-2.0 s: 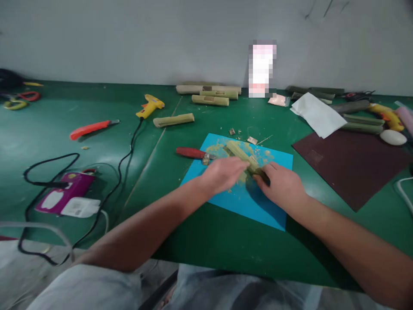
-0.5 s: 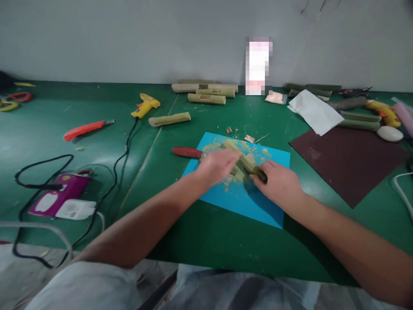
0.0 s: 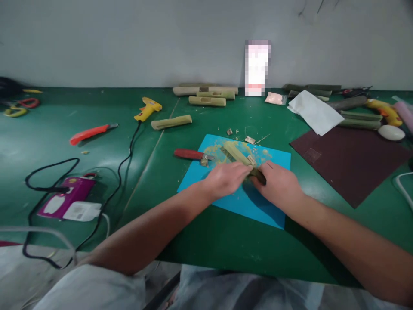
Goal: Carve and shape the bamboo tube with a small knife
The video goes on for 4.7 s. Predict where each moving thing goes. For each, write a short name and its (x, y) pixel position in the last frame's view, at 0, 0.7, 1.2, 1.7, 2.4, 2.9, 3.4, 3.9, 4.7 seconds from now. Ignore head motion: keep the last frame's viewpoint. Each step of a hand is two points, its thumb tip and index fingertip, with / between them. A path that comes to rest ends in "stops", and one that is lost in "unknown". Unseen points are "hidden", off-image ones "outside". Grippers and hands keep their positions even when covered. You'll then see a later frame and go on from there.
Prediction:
small folded piece of dark sandpaper: hidden (230, 159) (224, 150) (226, 154) hidden hidden hidden hidden hidden
left hand: (242, 165)/(245, 163) (236, 158)/(240, 153) (231, 148)/(235, 146) (233, 151)/(236, 149) (239, 161)/(244, 156) (240, 165)/(247, 160) (236, 159)/(242, 158) (237, 161)/(242, 158) (234, 156)/(237, 151)

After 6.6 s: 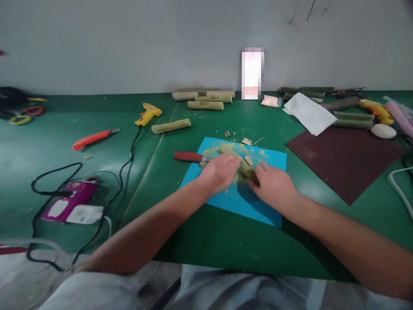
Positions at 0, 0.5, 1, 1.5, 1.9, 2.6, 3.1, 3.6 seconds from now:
left hand: (235, 164)/(239, 160) (223, 155)/(227, 152) (227, 154)/(231, 152) (232, 157)/(236, 155) (232, 155)/(235, 155) (234, 156)/(238, 156) (233, 155)/(236, 155) (235, 160)/(239, 161)

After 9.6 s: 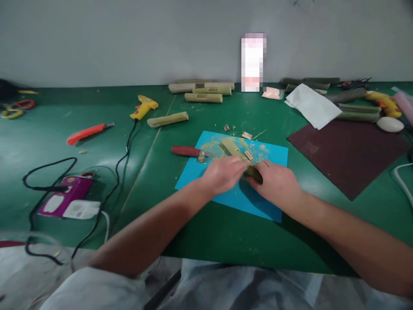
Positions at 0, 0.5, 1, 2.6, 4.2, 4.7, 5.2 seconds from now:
left hand: (239, 161)/(243, 160) (237, 159)/(239, 159) (239, 162)/(241, 160) (242, 166)/(244, 167) (242, 166)/(246, 164) (240, 165)/(245, 161) (243, 170)/(247, 169)

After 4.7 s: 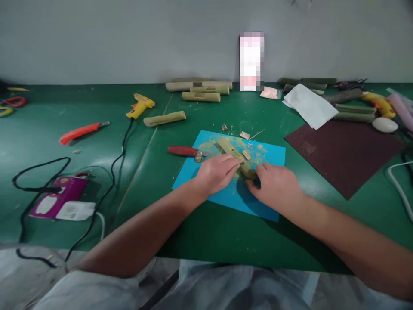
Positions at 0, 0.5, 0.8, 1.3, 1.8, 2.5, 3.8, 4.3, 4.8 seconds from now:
small folded piece of dark sandpaper: hidden hidden hidden hidden hidden hidden (220, 157) (208, 151) (207, 155)
left hand: (238, 166)/(243, 162) (241, 171)/(245, 169) (243, 173)/(246, 173) (244, 172)/(247, 171) (243, 173)/(247, 170) (244, 172)/(246, 173) (227, 155)/(231, 153) (216, 146)/(222, 144) (215, 149)/(222, 146)
right hand: (251, 179)/(259, 178) (251, 179)/(258, 179) (252, 180)/(258, 178) (252, 180)/(259, 178) (252, 180)/(258, 178) (251, 180)/(258, 179) (243, 187)/(244, 183) (243, 153)/(244, 144) (223, 146)/(224, 144)

